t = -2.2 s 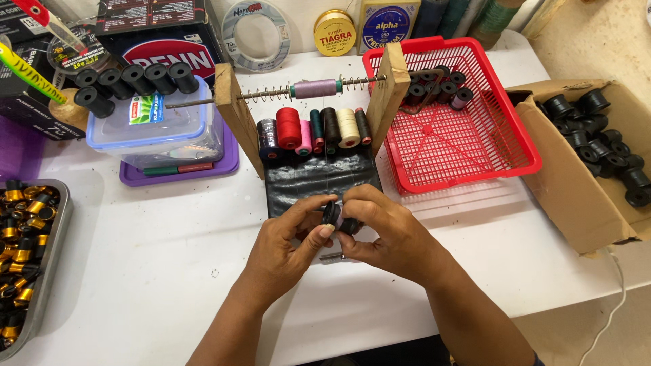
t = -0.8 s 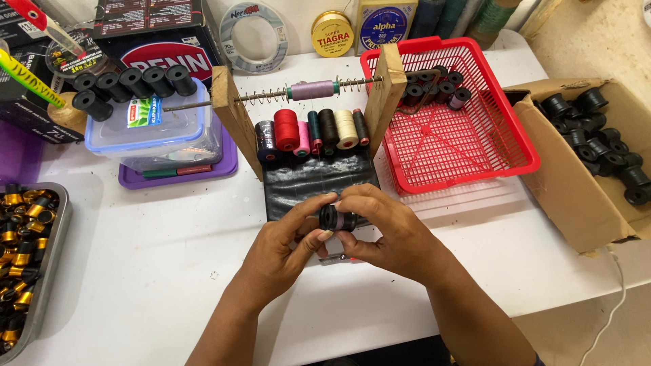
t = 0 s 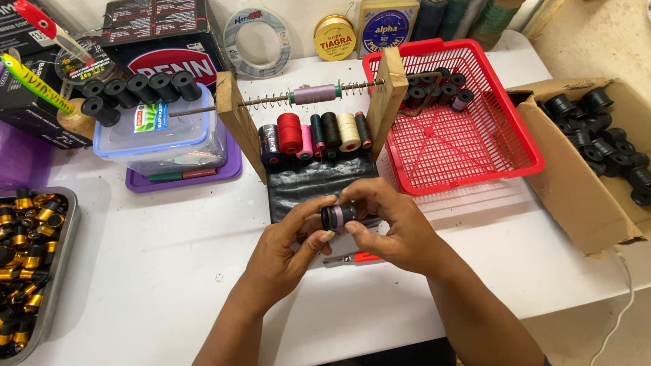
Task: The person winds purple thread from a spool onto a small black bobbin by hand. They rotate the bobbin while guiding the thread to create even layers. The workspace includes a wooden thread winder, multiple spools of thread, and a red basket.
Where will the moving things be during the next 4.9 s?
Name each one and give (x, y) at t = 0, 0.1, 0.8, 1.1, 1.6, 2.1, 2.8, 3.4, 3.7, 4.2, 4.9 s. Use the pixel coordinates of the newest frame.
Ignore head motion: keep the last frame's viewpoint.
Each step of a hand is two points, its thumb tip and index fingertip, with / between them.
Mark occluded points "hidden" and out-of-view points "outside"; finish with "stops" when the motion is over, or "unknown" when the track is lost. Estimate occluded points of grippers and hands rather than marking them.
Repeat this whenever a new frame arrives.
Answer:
small black bobbin with purple thread: (339, 217) (337, 215) (336, 221) (336, 217) (371, 185) (361, 181) (331, 219) (380, 187) (371, 176) (341, 205) (351, 224)
left hand: (327, 234)/(333, 201) (328, 234)/(331, 196) (328, 233)/(331, 201) (327, 233)/(328, 200) (328, 222)/(336, 215) (330, 228)/(335, 226) (305, 213)/(309, 215) (327, 222)/(330, 205) (337, 230)/(342, 226) (303, 213)/(308, 219) (311, 213)/(311, 208)
right hand: (350, 226)/(345, 199) (347, 228)/(343, 201) (341, 233)/(334, 212) (340, 238)/(339, 204) (384, 186)/(381, 174) (371, 178)/(369, 169) (339, 228)/(332, 206) (400, 182)/(387, 174) (383, 167)/(384, 164) (346, 206)/(347, 192) (360, 218)/(352, 203)

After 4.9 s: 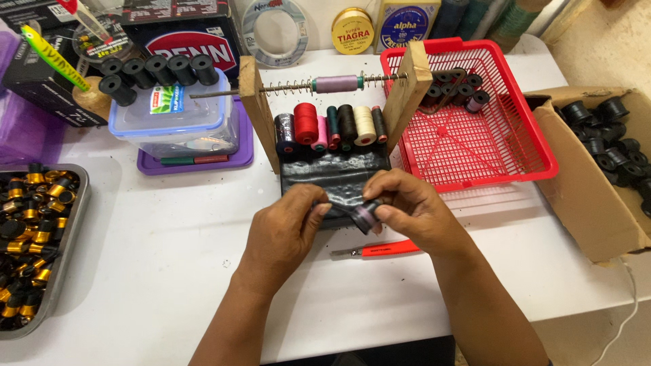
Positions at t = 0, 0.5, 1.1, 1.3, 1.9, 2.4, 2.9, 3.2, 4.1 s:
small black bobbin with purple thread: (366, 216) (394, 174) (362, 190) (355, 196) (355, 203) (359, 215) (411, 205) (407, 168) (359, 203)
left hand: (327, 203)/(326, 198) (344, 224)/(351, 216) (338, 225)/(337, 226) (319, 206)/(326, 212) (314, 202)/(318, 204) (309, 196)/(311, 198) (339, 211)/(339, 208) (350, 226)/(356, 219) (323, 205)/(327, 203)
right hand: (376, 211)/(368, 195) (418, 163)/(405, 161) (366, 188)/(369, 180) (361, 198)/(362, 181) (360, 207)/(357, 191) (364, 216)/(362, 199) (435, 193)/(412, 182) (427, 164)/(416, 158) (363, 206)/(362, 189)

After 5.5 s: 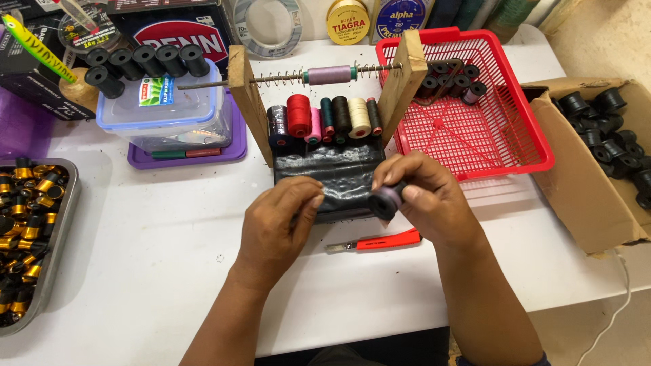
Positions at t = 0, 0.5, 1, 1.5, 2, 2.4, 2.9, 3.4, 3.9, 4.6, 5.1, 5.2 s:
small black bobbin with purple thread: (388, 200) (392, 164) (369, 174) (353, 209) (365, 221) (410, 189) (398, 159) (360, 184) (349, 209) (400, 181) (382, 164) (368, 170)
left hand: (322, 196)/(324, 194) (344, 219)/(347, 214) (342, 223)/(342, 223) (312, 198)/(312, 200) (312, 193)/(312, 196) (335, 206)/(335, 197) (354, 223)/(356, 219) (340, 218)/(340, 216) (315, 193)/(315, 195) (334, 207)/(339, 189) (346, 220)/(347, 217) (341, 219)/(339, 218)
right hand: (406, 191)/(390, 182) (409, 161)/(405, 149) (378, 174)/(380, 159) (360, 213)/(355, 193) (375, 219)/(369, 202) (432, 181)/(416, 167) (415, 152)/(408, 147) (365, 181)/(367, 167) (356, 212)/(353, 193) (418, 167)/(406, 163) (393, 154)/(395, 151) (379, 165)/(383, 159)

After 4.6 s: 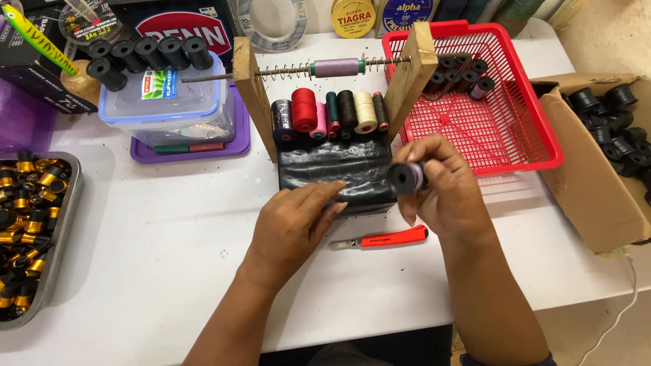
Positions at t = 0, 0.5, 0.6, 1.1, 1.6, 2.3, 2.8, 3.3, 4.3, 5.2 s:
small black bobbin with purple thread: (408, 177) (389, 159) (375, 166) (356, 196) (390, 200) (390, 158) (362, 189) (378, 204) (395, 157) (377, 202)
left hand: (341, 203)/(346, 185) (353, 217)/(354, 214) (348, 216)/(347, 214) (323, 194)/(321, 195) (330, 196)/(328, 183) (351, 221)/(350, 219) (323, 197)/(326, 194) (320, 192)/(322, 189) (355, 222)/(355, 221) (324, 192)/(325, 191)
right hand: (427, 163)/(414, 159) (400, 150)/(403, 147) (386, 161)/(390, 154) (361, 197)/(362, 179) (400, 186)/(392, 179) (398, 153)/(405, 148) (364, 190)/(364, 173) (379, 199)/(376, 187) (402, 155)/(409, 147) (374, 198)/(368, 184)

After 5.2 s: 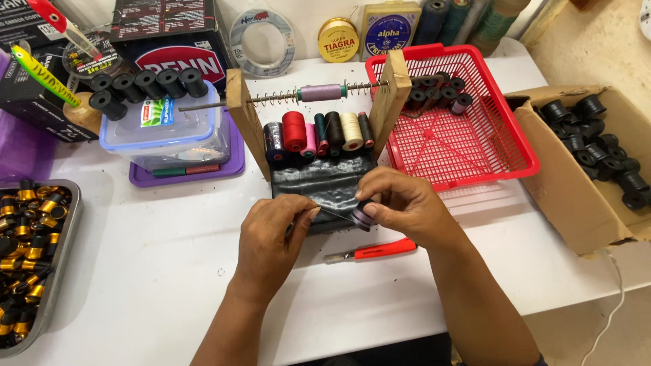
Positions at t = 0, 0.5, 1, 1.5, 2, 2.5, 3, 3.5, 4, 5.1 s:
small black bobbin with purple thread: (365, 215) (385, 216) (380, 174) (355, 199) (360, 216) (380, 219) (388, 167) (358, 186) (359, 206) (382, 171)
left hand: (314, 208)/(316, 207) (323, 213)/(323, 200) (345, 236)/(348, 231) (323, 219)/(323, 220) (317, 210)/(318, 208) (323, 211)/(323, 207) (348, 231)/(346, 227) (324, 221)/(326, 223) (313, 209)/(315, 208) (348, 233)/(349, 230)
right hand: (361, 211)/(356, 198) (389, 204)/(379, 196) (388, 168)/(393, 165) (355, 202)/(359, 188) (361, 213)/(358, 199) (383, 207)/(374, 197) (400, 172)/(394, 155) (364, 188)/(359, 170) (363, 205)/(356, 185) (393, 168)/(391, 160)

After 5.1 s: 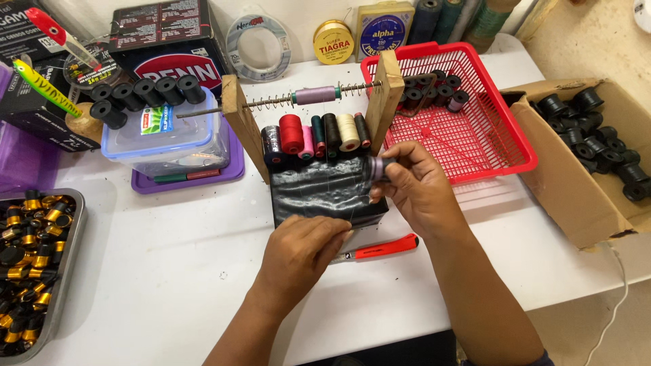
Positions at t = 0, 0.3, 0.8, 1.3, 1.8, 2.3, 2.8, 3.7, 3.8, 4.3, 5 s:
small black bobbin with purple thread: (378, 170) (352, 191) (358, 219) (398, 183) (369, 172) (347, 212) (355, 220) (385, 190) (381, 180) (345, 214) (353, 205)
left hand: (346, 232)/(347, 229) (323, 225)/(325, 224) (313, 210)/(314, 209) (334, 222)/(338, 210) (338, 236)/(340, 235) (310, 212)/(313, 210) (308, 209)/(308, 210) (339, 225)/(344, 211) (343, 228)/(349, 218) (323, 216)/(326, 217) (341, 229)/(340, 200)
right hand: (390, 167)/(388, 159) (357, 195)/(358, 181) (364, 214)/(355, 197) (416, 175)/(398, 166) (374, 172)/(380, 163) (352, 217)/(349, 199) (363, 220)/(357, 203) (402, 185)/(391, 172) (397, 177)/(390, 166) (350, 218)/(350, 198) (366, 202)/(362, 189)

